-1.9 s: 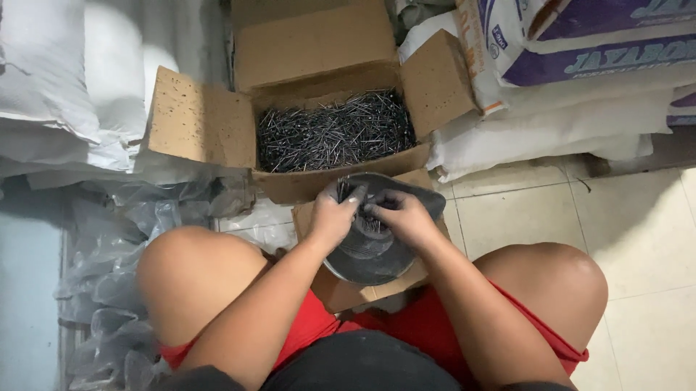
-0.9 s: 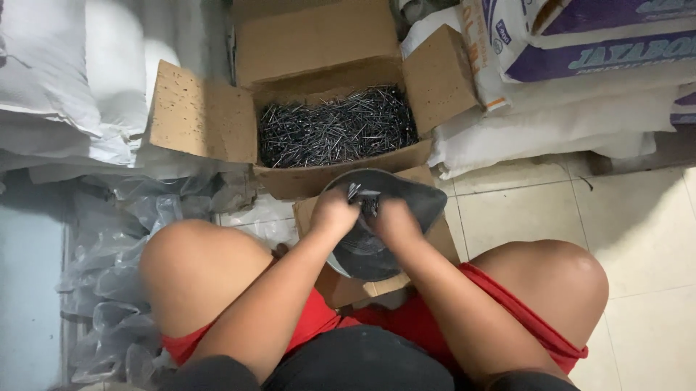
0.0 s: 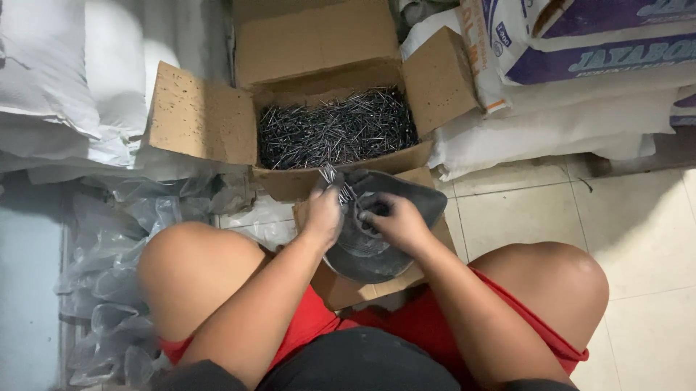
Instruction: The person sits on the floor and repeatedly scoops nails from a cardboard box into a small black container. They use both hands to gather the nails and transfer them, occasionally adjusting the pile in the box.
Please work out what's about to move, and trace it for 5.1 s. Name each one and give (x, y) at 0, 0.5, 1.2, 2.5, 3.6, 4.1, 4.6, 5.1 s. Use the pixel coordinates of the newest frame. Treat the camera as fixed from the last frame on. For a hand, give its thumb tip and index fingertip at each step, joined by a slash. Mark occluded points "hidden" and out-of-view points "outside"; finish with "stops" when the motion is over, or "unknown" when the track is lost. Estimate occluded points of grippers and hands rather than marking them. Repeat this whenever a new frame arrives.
handful of metal nails: (337, 186) (349, 186) (345, 188) (353, 196) (352, 209) (352, 189) (361, 193) (362, 195)
left hand: (336, 179)/(338, 175) (356, 188)/(363, 192) (360, 191)/(353, 189) (357, 203)/(345, 201) (356, 214)/(338, 211) (353, 194)/(359, 199) (369, 198)/(362, 205) (373, 207)/(362, 211)
right hand: (365, 216)/(367, 206) (369, 210)/(371, 201) (371, 209)/(374, 201) (378, 223)/(378, 216) (397, 214)/(403, 209) (396, 196)/(402, 185) (378, 200)/(379, 194) (382, 195)/(387, 185)

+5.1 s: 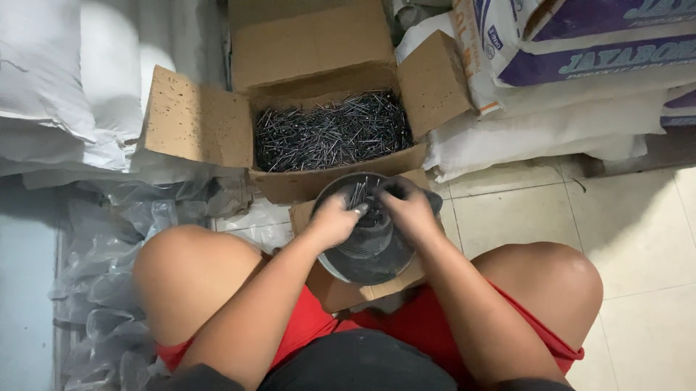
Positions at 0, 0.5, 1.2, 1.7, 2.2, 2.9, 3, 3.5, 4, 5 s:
handful of metal nails: (359, 195) (361, 203) (351, 197) (351, 192) (350, 204) (350, 199) (348, 203) (358, 213) (355, 213) (351, 209)
left hand: (369, 207)/(359, 211) (365, 218)/(362, 215) (349, 204)/(341, 198) (353, 197)/(346, 196) (350, 214)/(341, 216) (351, 212)/(342, 214) (351, 214)/(343, 214) (363, 225)/(351, 225) (358, 226)/(347, 224) (357, 221)/(348, 219)
right hand: (378, 195)/(383, 185) (378, 197)/(380, 185) (376, 211)/(379, 197) (372, 217)/(377, 194) (381, 212)/(389, 207) (384, 209)/(393, 196) (383, 210)/(395, 200) (379, 221)/(383, 217) (383, 217)/(386, 215) (382, 216)/(384, 210)

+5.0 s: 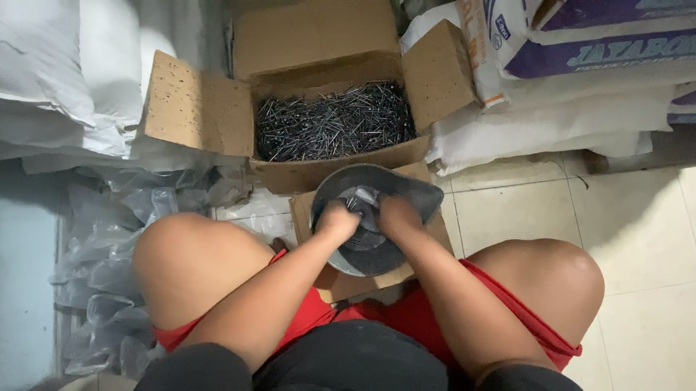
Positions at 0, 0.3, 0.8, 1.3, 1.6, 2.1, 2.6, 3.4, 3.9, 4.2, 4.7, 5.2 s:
handful of metal nails: (351, 204) (354, 204) (356, 204) (357, 201) (357, 199) (351, 196) (342, 191) (346, 193) (349, 196) (353, 196) (355, 194) (349, 193)
left hand: (358, 217)/(348, 215) (359, 218)/(347, 214) (359, 212)/(345, 212) (366, 209)/(352, 212) (360, 211)/(346, 209) (357, 205)/(347, 201) (353, 190)/(351, 199) (359, 197)/(362, 203) (362, 191)/(360, 204) (355, 206)/(352, 212) (356, 201)/(345, 202) (347, 200)/(340, 197)
right hand: (383, 212)/(385, 207) (382, 214)/(384, 210) (394, 200)/(395, 193) (388, 196)/(388, 185) (386, 195)/(390, 185) (393, 197)/(406, 184) (394, 184)/(384, 181) (392, 195)/(386, 200) (391, 196)/(383, 198) (393, 211)/(392, 201) (376, 220)/(376, 199) (375, 226)/(374, 216)

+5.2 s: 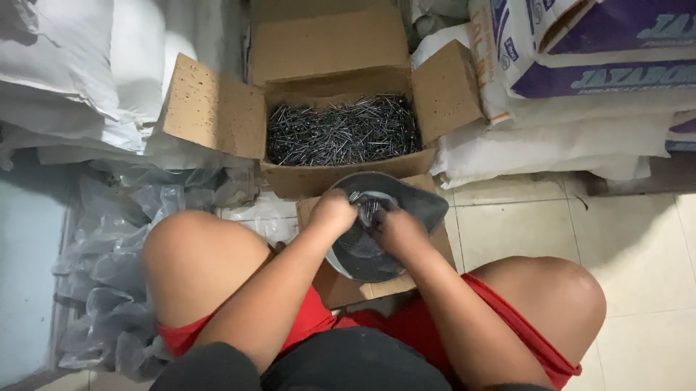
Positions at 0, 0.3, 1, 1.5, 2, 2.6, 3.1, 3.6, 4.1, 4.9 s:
handful of metal nails: (355, 199) (346, 198) (373, 202) (348, 179) (366, 195) (355, 189) (361, 193) (354, 184) (371, 192) (361, 188)
left hand: (352, 205)/(346, 202) (356, 197)/(358, 204) (370, 219)/(373, 213) (359, 192)/(353, 200) (379, 208)/(365, 206) (363, 200)/(353, 193) (365, 201)/(354, 201) (365, 193)/(358, 188) (376, 202)/(374, 214) (369, 195)/(366, 190)
right hand: (379, 233)/(379, 222) (394, 205)/(403, 195) (384, 207)/(389, 202) (398, 184)/(398, 179) (388, 196)/(392, 189) (394, 191)/(404, 183) (381, 216)/(380, 195) (388, 203)/(402, 181) (387, 186)/(386, 181) (390, 190)/(395, 183)

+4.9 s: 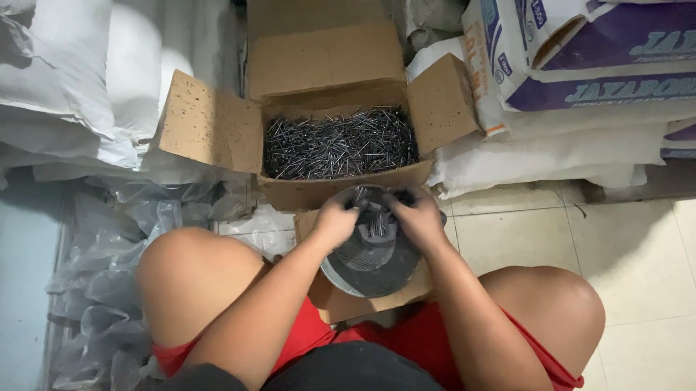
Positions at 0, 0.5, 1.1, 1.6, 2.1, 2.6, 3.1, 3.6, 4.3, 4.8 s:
handful of metal nails: (359, 198) (359, 200) (359, 202) (347, 199) (350, 201) (353, 205) (354, 203) (358, 195) (369, 206) (370, 210)
left hand: (367, 205)/(363, 200) (367, 207)/(363, 202) (371, 203)/(373, 203) (355, 203)/(350, 195) (364, 204)/(359, 198) (358, 216)/(349, 212) (361, 206)/(352, 203) (373, 207)/(371, 200) (378, 220)/(367, 224) (378, 222)/(369, 226)
right hand: (387, 200)/(392, 193) (375, 214)/(379, 202) (372, 214)/(378, 205) (373, 212)/(377, 200) (375, 210)/(380, 199) (384, 207)/(394, 190) (378, 225)/(379, 210) (391, 197)/(401, 190) (380, 211)/(384, 201) (388, 201)/(390, 196)

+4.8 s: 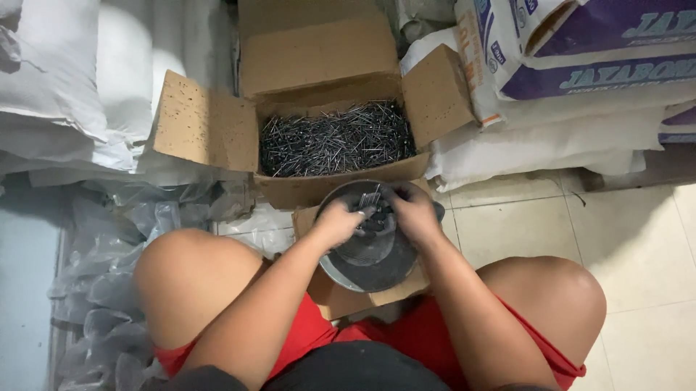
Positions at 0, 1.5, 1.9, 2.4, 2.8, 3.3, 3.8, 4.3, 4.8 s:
handful of metal nails: (368, 202) (356, 188) (363, 200) (344, 186) (353, 197) (361, 192) (366, 198) (351, 191) (365, 193)
left hand: (376, 214)/(368, 218) (360, 194)/(359, 190) (369, 207)/(365, 214) (348, 197)/(344, 191) (358, 204)/(351, 199) (363, 198)/(365, 191) (369, 202)/(370, 197) (357, 189)/(355, 186) (361, 205)/(352, 189)
right hand: (385, 192)/(387, 188) (383, 194)/(387, 186) (377, 198)/(380, 189) (386, 188)/(396, 183) (378, 216)/(379, 206) (379, 193)/(383, 188) (379, 191)/(383, 186) (382, 197)/(392, 185) (377, 197)/(377, 190)

